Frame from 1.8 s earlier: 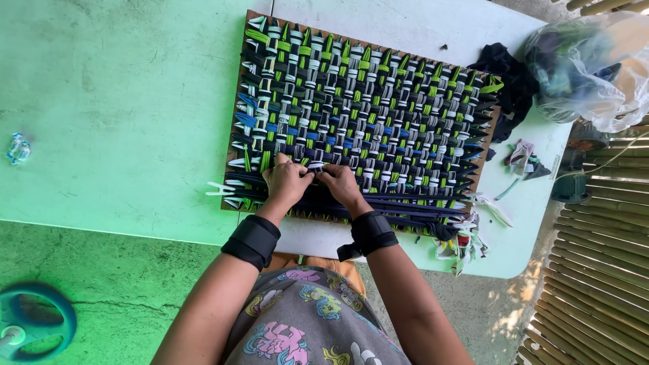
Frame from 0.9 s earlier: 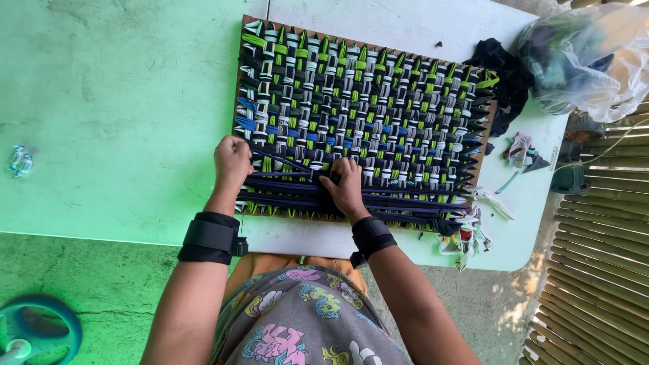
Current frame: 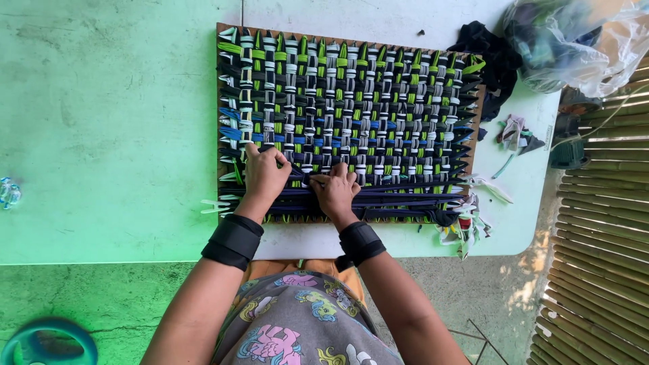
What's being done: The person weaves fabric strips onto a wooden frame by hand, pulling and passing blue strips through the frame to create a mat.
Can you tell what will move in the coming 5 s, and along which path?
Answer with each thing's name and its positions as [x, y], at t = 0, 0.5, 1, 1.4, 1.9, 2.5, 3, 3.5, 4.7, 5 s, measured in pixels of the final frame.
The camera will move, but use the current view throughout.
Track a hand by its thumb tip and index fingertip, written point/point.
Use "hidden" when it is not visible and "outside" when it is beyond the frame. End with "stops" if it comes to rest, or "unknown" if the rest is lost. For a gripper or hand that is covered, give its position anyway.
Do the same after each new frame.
navy blue fabric strip bundle: [302, 176] [307, 178] [304, 175] [282, 175] [261, 166] [298, 156] [292, 179] [289, 180] [280, 172] [266, 172]
left hand: [286, 163]/[280, 164] [302, 176]/[288, 166] [290, 162]/[288, 162] [219, 169]/[207, 158] [250, 170]/[245, 169] [280, 178]/[276, 178] [284, 180]/[278, 177] [286, 185]/[280, 178] [264, 165]/[260, 164] [235, 160]/[231, 157]
right hand: [312, 185]/[313, 176] [311, 183]/[318, 180] [317, 185]/[324, 167] [323, 186]/[331, 169] [275, 165]/[264, 159] [306, 157]/[302, 158] [294, 179]/[295, 172] [294, 176]/[295, 177] [296, 180]/[298, 172] [294, 182]/[301, 176]

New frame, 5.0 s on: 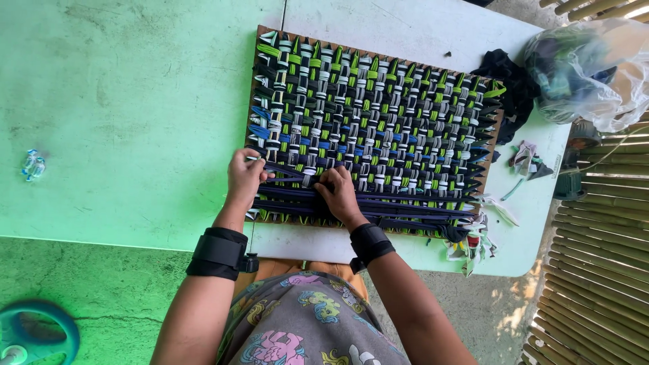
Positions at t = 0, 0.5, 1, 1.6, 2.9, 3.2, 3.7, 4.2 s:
navy blue fabric strip bundle: [291, 173] [303, 179] [315, 182] [298, 176] [277, 173] [273, 172] [298, 161] [308, 159]
left hand: [264, 159]/[260, 155] [294, 166]/[290, 165] [310, 179]/[300, 175] [263, 164]/[259, 158] [253, 164]/[250, 167] [254, 167]/[250, 168] [286, 175]/[280, 168] [289, 178]/[284, 182]
right hand: [317, 186]/[324, 181] [311, 191]/[313, 184] [316, 187]/[325, 184] [329, 187]/[338, 177] [292, 175]/[294, 167] [285, 172]/[286, 168] [307, 163]/[309, 172] [315, 165]/[311, 168]

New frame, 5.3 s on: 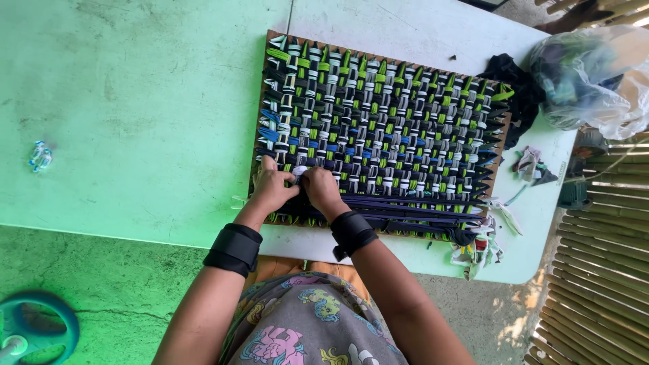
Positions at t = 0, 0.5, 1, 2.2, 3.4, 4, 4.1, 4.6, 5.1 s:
navy blue fabric strip bundle: [301, 182] [299, 180] [300, 179] [301, 178] [287, 174] [270, 164] [273, 167] stops
left hand: [297, 189]/[292, 182] [292, 183]/[286, 183] [286, 172]/[280, 172] [297, 170]/[292, 171] [263, 169]/[257, 167] [265, 166]/[259, 166] [263, 165]/[258, 165] [262, 163]/[259, 166] [266, 168]/[262, 168]
right hand: [304, 179]/[303, 178] [302, 179]/[305, 177] [304, 189]/[305, 172] [304, 181]/[308, 177] [310, 182]/[317, 164] [278, 170]/[278, 164] [281, 170]/[280, 161] [286, 176]/[290, 170] [281, 179]/[283, 166]

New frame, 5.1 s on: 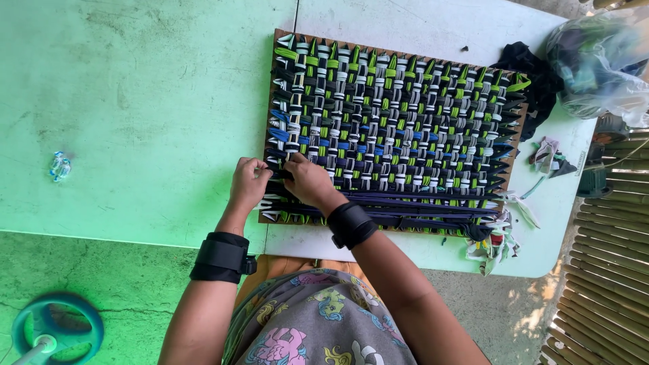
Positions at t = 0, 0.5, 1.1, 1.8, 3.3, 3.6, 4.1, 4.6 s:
navy blue fabric strip bundle: [279, 173] [288, 166] [290, 179] [287, 182] [283, 179] [279, 180] [269, 175] [262, 173]
left hand: [270, 171]/[265, 171] [280, 184]/[279, 181] [278, 179]/[276, 184] [283, 192]/[282, 186] [271, 176]/[267, 171] [272, 177]/[261, 174] [265, 176]/[247, 172] [260, 176]/[248, 172]
right hand: [285, 182]/[287, 169] [295, 165]/[291, 165] [290, 179]/[292, 173] [292, 175]/[294, 176] [293, 184]/[296, 179] [285, 183]/[293, 182] [275, 181]/[272, 171] [268, 173]/[271, 169]

